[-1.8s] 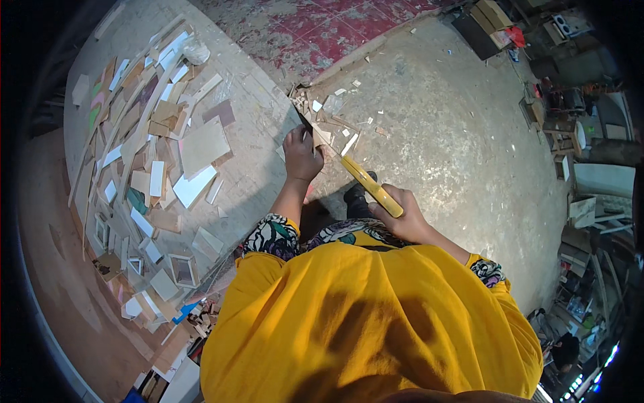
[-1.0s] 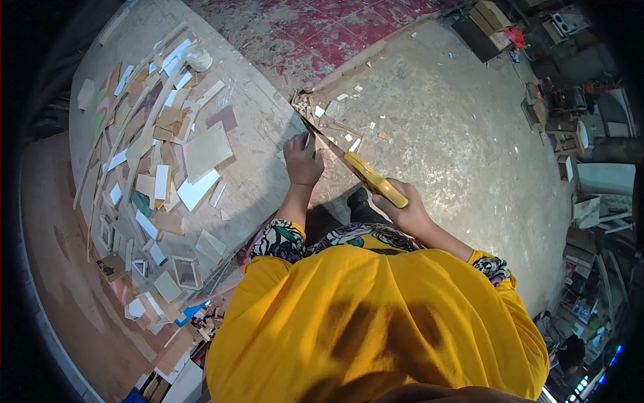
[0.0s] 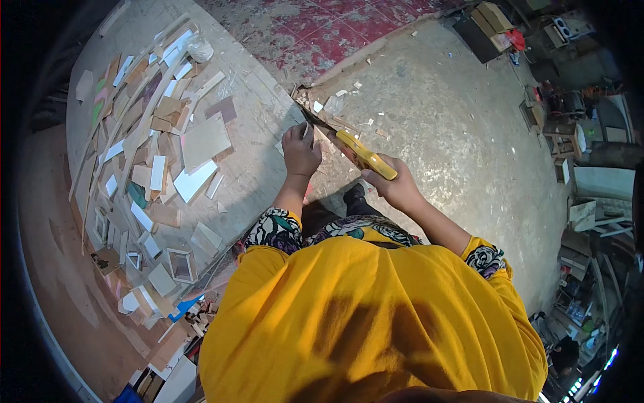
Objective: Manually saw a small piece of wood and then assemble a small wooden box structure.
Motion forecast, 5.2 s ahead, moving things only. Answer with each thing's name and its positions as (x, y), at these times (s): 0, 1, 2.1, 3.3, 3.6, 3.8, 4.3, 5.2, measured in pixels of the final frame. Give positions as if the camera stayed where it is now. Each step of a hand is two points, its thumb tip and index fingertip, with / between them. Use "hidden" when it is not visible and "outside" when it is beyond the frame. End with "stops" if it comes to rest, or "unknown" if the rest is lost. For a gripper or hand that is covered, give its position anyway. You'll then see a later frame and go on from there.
hand saw with yellow handle: (342, 140) (331, 130) (324, 129) (378, 163) (365, 166) (361, 168) (340, 176) (337, 177)
small plywood piece with dark stain: (316, 135) (317, 133) (318, 139) (281, 133) (304, 140) (307, 154) stops
left hand: (319, 144)/(312, 127) (320, 145)/(313, 128) (319, 146)/(312, 127) (282, 139)/(282, 133) (292, 145)/(298, 132) (296, 160)/(305, 146) (312, 161)/(300, 138) (311, 165)/(301, 140)
right hand: (362, 175)/(365, 173) (346, 157)/(349, 159) (339, 166)/(340, 162) (402, 201)/(400, 197) (389, 210)/(391, 205) (387, 214)/(390, 213) (367, 224)/(375, 221) (360, 220)/(365, 219)

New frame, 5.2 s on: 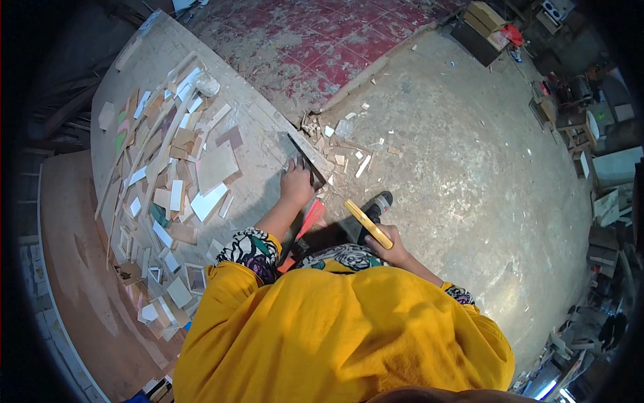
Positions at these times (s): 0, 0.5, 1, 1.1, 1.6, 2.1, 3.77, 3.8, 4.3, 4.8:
hand saw with yellow handle: (338, 193) (316, 164) (399, 189) (404, 183) (381, 189) (360, 189) (255, 153) (255, 154) (257, 151) (246, 156)
small plywood piece with dark stain: (313, 172) (308, 169) (306, 170) (305, 170) (304, 165) (292, 170) (234, 236) (233, 236) (224, 235) (229, 213)
left hand: (316, 184)/(305, 162) (314, 182)/(305, 167) (312, 182)/(294, 159) (316, 187)/(302, 163) (312, 183)/(290, 165) (300, 187)/(274, 159) (220, 248)/(227, 231) (221, 248)/(228, 231) (216, 242)/(222, 230) (228, 220)/(236, 211)
right hand: (363, 234)/(369, 233) (343, 209)/(349, 208) (420, 234)/(420, 236) (425, 230)/(426, 231) (408, 234)/(411, 235) (398, 233)/(399, 230) (296, 181)/(289, 174) (295, 182)/(288, 174) (297, 183)/(290, 174) (238, 210)/(243, 209)

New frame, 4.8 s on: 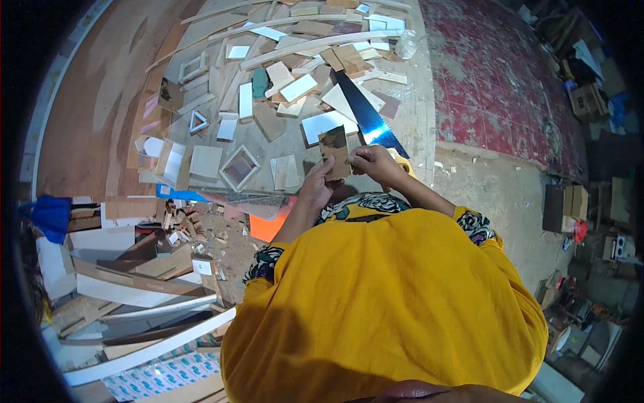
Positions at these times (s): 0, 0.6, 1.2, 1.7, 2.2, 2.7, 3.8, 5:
small plywood piece with dark stain: (335, 153) (324, 150) (305, 147) (298, 147) (346, 166) (347, 164) (330, 151) (331, 146)
small open wooden box frame: (240, 167) (240, 167) (240, 167) (240, 167) (240, 167) (238, 167) (315, 139) (314, 138)
left hand: (329, 157)/(338, 156) (319, 155)/(325, 151) (312, 154)/(310, 147) (293, 158)/(293, 148) (285, 161)/(262, 147) (262, 163)/(219, 157) (296, 136)/(316, 131) (292, 137)/(318, 131)
right hand: (349, 162)/(348, 163) (355, 156)/(360, 160) (384, 148)/(388, 149) (379, 145)/(379, 140) (358, 161)/(356, 154) (358, 159)/(356, 152) (330, 161)/(320, 144) (336, 138)/(333, 111)

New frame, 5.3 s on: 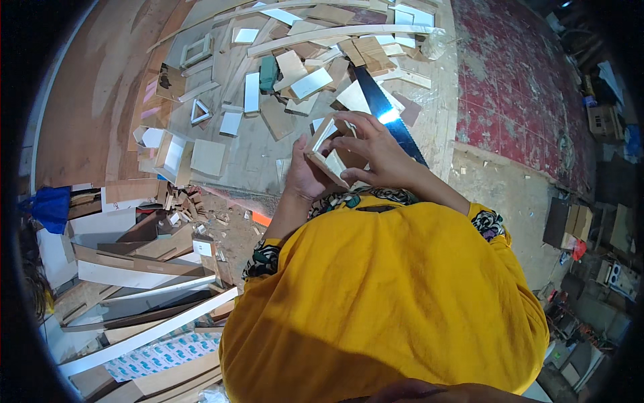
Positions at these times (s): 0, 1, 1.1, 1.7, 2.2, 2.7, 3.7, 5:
small open wooden box frame: (331, 150) (333, 141) (334, 141) (332, 148) (329, 144) (266, 149) (263, 121) (257, 115)
left hand: (304, 137)/(337, 132) (310, 145)/(335, 131) (311, 145)/(336, 130) (320, 141)/(337, 135) (320, 140)/(331, 135) (283, 157)/(253, 132) (278, 132)/(253, 111) (271, 115)/(249, 104)
right hand: (349, 173)/(336, 145) (344, 178)/(342, 110) (343, 176)/(343, 108) (347, 174)/(337, 149) (343, 170)/(339, 153) (370, 159)/(365, 132) (390, 161)/(393, 136) (393, 180)/(398, 151)

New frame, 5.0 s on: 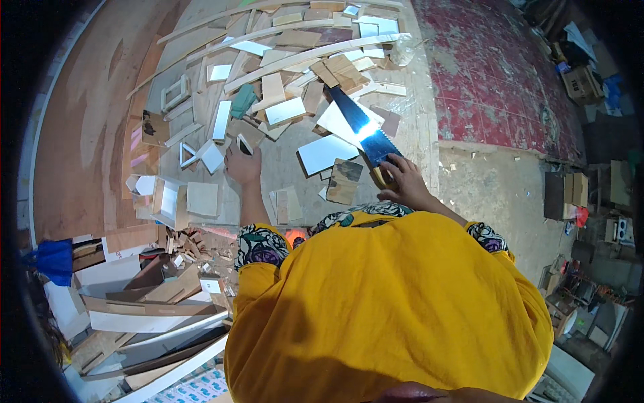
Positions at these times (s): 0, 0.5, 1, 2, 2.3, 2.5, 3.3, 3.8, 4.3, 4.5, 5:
hand saw with yellow handle: (371, 136) (380, 149) (388, 144) (381, 89) stops
small plywood piece with dark stain: (344, 181) (344, 181) (344, 181) (344, 181) (344, 181) (341, 182) (345, 182) (328, 144) (332, 106) (332, 101) (325, 100)
left hand: (257, 147)/(234, 139) (254, 150)/(235, 139) (253, 162)/(230, 147) (251, 166)/(228, 153) (253, 167)/(229, 154) (254, 167)/(230, 155) (349, 198)/(331, 160) (332, 164)/(321, 133) (339, 129)/(332, 105) (337, 121)/(332, 98) (273, 104)/(264, 90)
right hand: (385, 192)/(386, 163) (403, 209)/(400, 191) (408, 194)/(408, 185) (398, 142)/(398, 133) (378, 157)/(376, 148) (348, 185)/(344, 164) (378, 171)/(377, 159) (400, 163)/(400, 149) (400, 161)/(400, 153) (402, 161)/(402, 156) (383, 161)/(385, 145)

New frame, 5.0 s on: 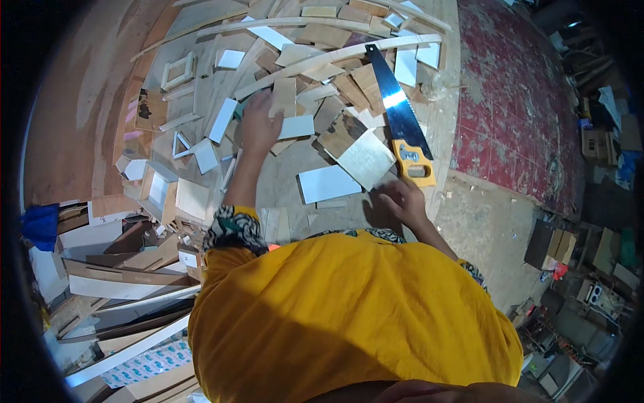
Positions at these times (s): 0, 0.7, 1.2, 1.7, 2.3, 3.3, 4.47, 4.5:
white rectangular board: (329, 183) (337, 186) (340, 194) (338, 214) (300, 183) (299, 192) (308, 191) (309, 191)
square plywood panel with pink patch on one side: (366, 159) (366, 159) (366, 159) (366, 159) (366, 159) (365, 130) (355, 168) (356, 170)
left hand: (281, 113)/(274, 95) (316, 188)/(304, 167) (336, 190)/(325, 173) (318, 163)/(344, 166) (286, 178)/(285, 163) (286, 182)/(294, 172) (285, 172)/(306, 154) (285, 172)/(307, 155)
right hand: (383, 199)/(389, 183) (362, 182)/(368, 164) (353, 197)/(356, 171) (348, 227)/(343, 194) (353, 207)/(348, 193) (362, 146)/(368, 134) (384, 187)/(386, 187) (384, 188)/(387, 189)

